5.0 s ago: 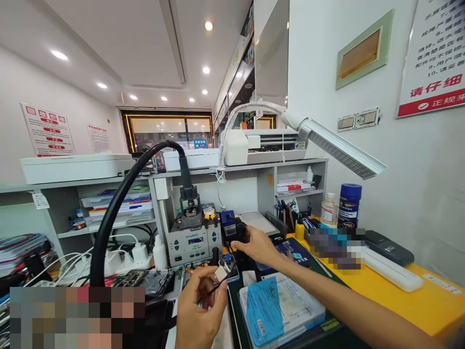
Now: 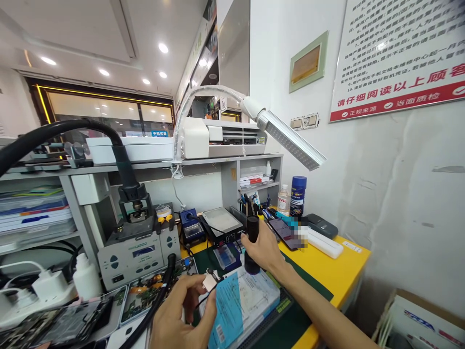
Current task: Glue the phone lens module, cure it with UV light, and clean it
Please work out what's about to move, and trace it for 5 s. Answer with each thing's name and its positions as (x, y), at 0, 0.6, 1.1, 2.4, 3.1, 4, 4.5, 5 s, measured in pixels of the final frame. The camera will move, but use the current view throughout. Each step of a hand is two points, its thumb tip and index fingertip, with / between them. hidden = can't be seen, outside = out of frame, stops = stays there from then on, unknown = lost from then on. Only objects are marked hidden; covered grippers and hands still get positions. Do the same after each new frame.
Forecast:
small phone lens module with flex cable: (209, 282) (208, 282) (209, 283) (212, 284) (218, 286) (227, 293) stops
black UV flashlight with purple rim: (252, 243) (253, 244) (253, 245) (253, 247) (257, 222) (256, 245) (248, 233) (239, 228)
left hand: (212, 291)/(205, 282) (212, 289)/(206, 283) (212, 289)/(205, 283) (214, 292)/(211, 286) (216, 295)/(216, 287) (227, 300)/(226, 294) (225, 296)/(222, 293) (225, 292)/(222, 292)
right hand: (244, 230)/(247, 226) (243, 242)/(252, 243) (245, 250)/(248, 242) (249, 252)/(246, 241) (241, 225)/(241, 228) (234, 249)/(236, 252) (233, 241)/(231, 247) (225, 231)/(227, 246)

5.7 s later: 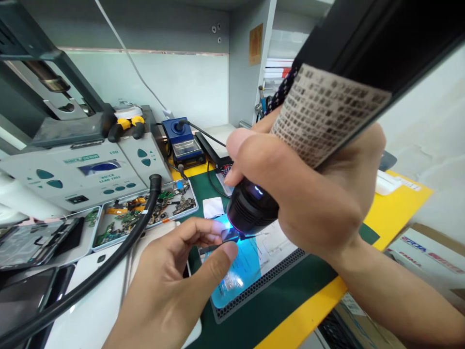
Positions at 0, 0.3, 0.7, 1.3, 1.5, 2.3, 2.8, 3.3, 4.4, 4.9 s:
small phone lens module with flex cable: (231, 235) (232, 234) (233, 236) (241, 242) (233, 239) (236, 227) (231, 224) (229, 232) (234, 237) (232, 238)
black UV flashlight with purple rim: (320, 121) (317, 123) (331, 128) (311, 132) (311, 129) (345, 110) (326, 116) (271, 135) (251, 144) (252, 148)
left hand: (229, 240)/(223, 231) (231, 238)/(222, 233) (234, 237)/(227, 233) (233, 254)/(233, 243) (228, 251)/(230, 242) (222, 253)/(233, 244) (223, 250)/(232, 242) (231, 238)/(221, 233) (233, 247)/(225, 237) (232, 244)/(223, 235)
right hand: (237, 127)/(252, 188) (242, 130)/(242, 173) (245, 131)/(245, 174) (239, 139)/(241, 174) (242, 136)/(242, 168) (271, 124)/(262, 164) (270, 123)/(260, 152) (243, 111)/(235, 154) (231, 126)/(216, 146) (226, 113)/(227, 170)

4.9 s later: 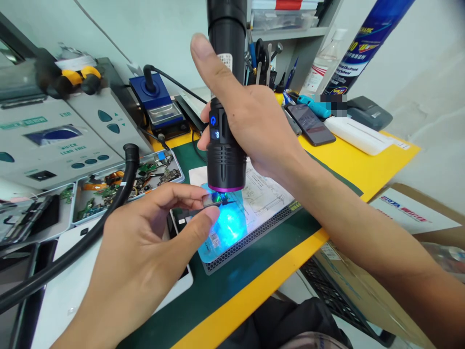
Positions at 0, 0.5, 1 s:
black UV flashlight with purple rim: (227, 82) (230, 95) (231, 82)
left hand: (214, 204)/(205, 198) (214, 211)/(208, 201) (220, 216)/(212, 207)
right hand: (178, 12)/(200, 119) (197, 20)/(207, 125) outside/(204, 118)

